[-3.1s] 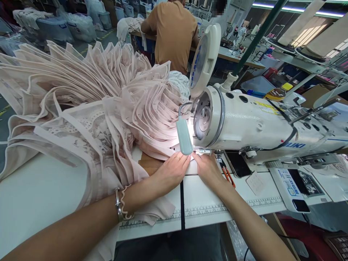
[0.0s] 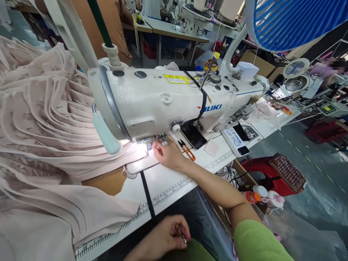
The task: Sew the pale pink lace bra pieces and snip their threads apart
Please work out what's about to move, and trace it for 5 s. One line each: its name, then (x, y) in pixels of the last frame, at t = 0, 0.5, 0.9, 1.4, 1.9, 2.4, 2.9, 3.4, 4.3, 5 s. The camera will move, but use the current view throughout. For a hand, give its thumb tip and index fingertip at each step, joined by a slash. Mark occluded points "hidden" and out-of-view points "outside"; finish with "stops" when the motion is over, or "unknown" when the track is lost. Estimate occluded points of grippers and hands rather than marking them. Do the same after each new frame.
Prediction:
metal bobbin case: (184, 238) (167, 183) (166, 176) (183, 182) (185, 196) hidden hidden hidden hidden hidden
empty metal bobbin: hidden hidden (167, 176) (225, 75) (219, 65) (216, 69) (213, 73) (215, 76) (213, 71) hidden
bobbin wound with pale thread: hidden hidden hidden hidden (219, 67) (168, 195) (173, 195) (172, 196) (192, 196) (193, 196)
left hand: (193, 250)/(192, 244) (166, 183)/(168, 175) (166, 177)/(168, 169) (193, 177)/(186, 175) (200, 191)/(194, 194) (177, 187)/(176, 196) (182, 188)/(183, 198) (179, 189)/(183, 199) (204, 191)/(202, 200) (204, 191)/(203, 202)
right hand: (156, 147)/(153, 152) (165, 180)/(157, 182) (170, 167)/(160, 172) (226, 75)/(219, 73) (231, 49)/(217, 57) (175, 174)/(173, 155) (220, 77)/(208, 68) (250, 113)/(237, 108) (223, 70)/(216, 77) (227, 60)/(215, 67)

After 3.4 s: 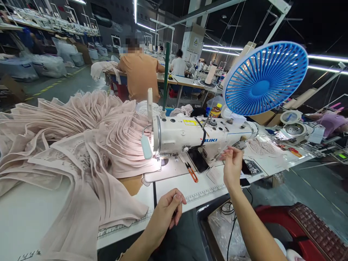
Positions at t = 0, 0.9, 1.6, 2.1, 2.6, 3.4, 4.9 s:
orange-handled thread snips: (191, 172) (191, 172) (191, 172) (191, 172) (190, 170) (220, 125) (193, 168)
bobbin wound with pale thread: (177, 196) (191, 199) (192, 198) (193, 198) (183, 213) (191, 209) (160, 203)
left hand: (183, 190)/(184, 203) (199, 193)/(198, 206) (199, 192)/(199, 206) (202, 192)/(201, 206) (191, 205)/(192, 220) (204, 202)/(204, 221) (171, 195)/(169, 211)
right hand: (233, 146)/(228, 142) (215, 120)/(213, 122) (217, 116)/(213, 117) (217, 119)/(213, 118) (190, 171)/(190, 167) (222, 125)/(221, 127) (194, 169)/(194, 163)

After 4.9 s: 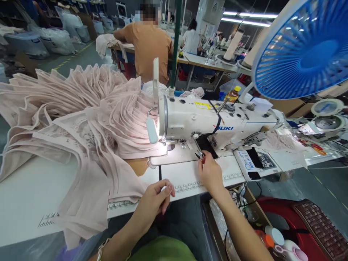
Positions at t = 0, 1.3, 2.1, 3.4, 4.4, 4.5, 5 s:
orange-handled thread snips: (201, 157) (193, 161) (193, 161) (193, 161) (193, 161) (192, 160) (175, 180)
metal bobbin case: hidden (166, 198) (169, 190) (168, 179) (166, 174) (167, 176) (163, 171)
bobbin wound with pale thread: (165, 188) hidden (173, 187) (168, 179) hidden hidden hidden
left hand: (176, 182)/(173, 197) (179, 183)/(180, 190) (177, 182)/(181, 181) (173, 178)/(170, 174) (168, 171)/(169, 172) (170, 172)/(171, 173) (168, 169)/(167, 169)
right hand: (202, 158)/(202, 152) (172, 191)/(170, 187) (182, 173)/(181, 179) (183, 198)/(167, 186) (187, 168)/(186, 166) (192, 160)/(190, 158) (172, 181)/(174, 176)

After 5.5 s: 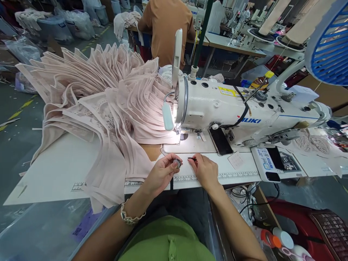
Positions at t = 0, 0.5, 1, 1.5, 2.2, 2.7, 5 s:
orange-handled thread snips: (195, 160) (186, 168) (194, 159) (191, 178) (178, 187) (181, 174) (207, 147)
metal bobbin case: (177, 164) (174, 159) (176, 164) (171, 159) (171, 159) (172, 159) hidden
left hand: (180, 161)/(180, 161) (178, 157)/(178, 158) (180, 160)/(179, 161) (176, 156)/(176, 157) stops
right hand: (190, 157)/(195, 160) (184, 169)/(185, 166) (191, 158)/(193, 159) (188, 167)/(187, 180) (176, 174)/(175, 186) (178, 174)/(179, 176) (201, 156)/(197, 156)

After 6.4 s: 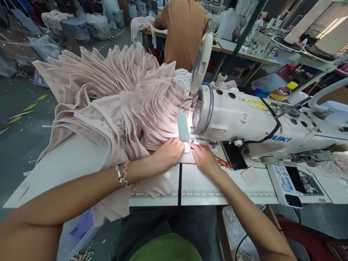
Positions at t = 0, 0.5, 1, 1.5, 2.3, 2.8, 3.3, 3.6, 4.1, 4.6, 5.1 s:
orange-handled thread snips: (221, 162) (221, 162) (221, 162) (210, 154) (204, 147) (204, 148) (204, 150) (214, 151) (219, 157) stops
left hand: (178, 151)/(180, 154) (178, 151)/(187, 148) (178, 150)/(187, 147) (179, 153)/(185, 154) (180, 153)/(186, 152) (180, 153)/(186, 151) (180, 152)/(186, 151) (180, 153)/(186, 150) (180, 151)/(184, 150) (186, 156)/(187, 156) (189, 157)/(192, 151)
right hand: (194, 151)/(188, 145) (198, 153)/(188, 148) (197, 150)/(194, 147) (211, 153)/(209, 153) (202, 145)/(197, 145) (210, 150)/(211, 145) (205, 142)/(199, 145) (217, 151)/(213, 149) (191, 154)/(188, 148) (198, 150)/(188, 145) (199, 151)/(189, 147)

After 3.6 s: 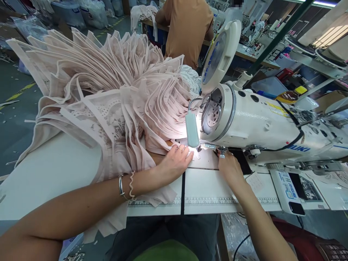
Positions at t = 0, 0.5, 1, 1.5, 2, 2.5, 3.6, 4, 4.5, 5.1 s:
orange-handled thread snips: (219, 155) (226, 163) stops
left hand: (185, 156)/(190, 153) (184, 155)/(188, 153) (190, 160)/(191, 160) (193, 161)/(196, 154) (193, 164)/(196, 155) (193, 164)/(196, 154) (192, 163)/(196, 154) (192, 161)/(194, 154) (191, 160)/(193, 154) (188, 158)/(191, 156)
right hand: (222, 155)/(217, 152) (196, 157)/(192, 151) (202, 153)/(191, 147) (203, 154)/(193, 149) (201, 154)/(195, 153) (203, 154)/(194, 152) stops

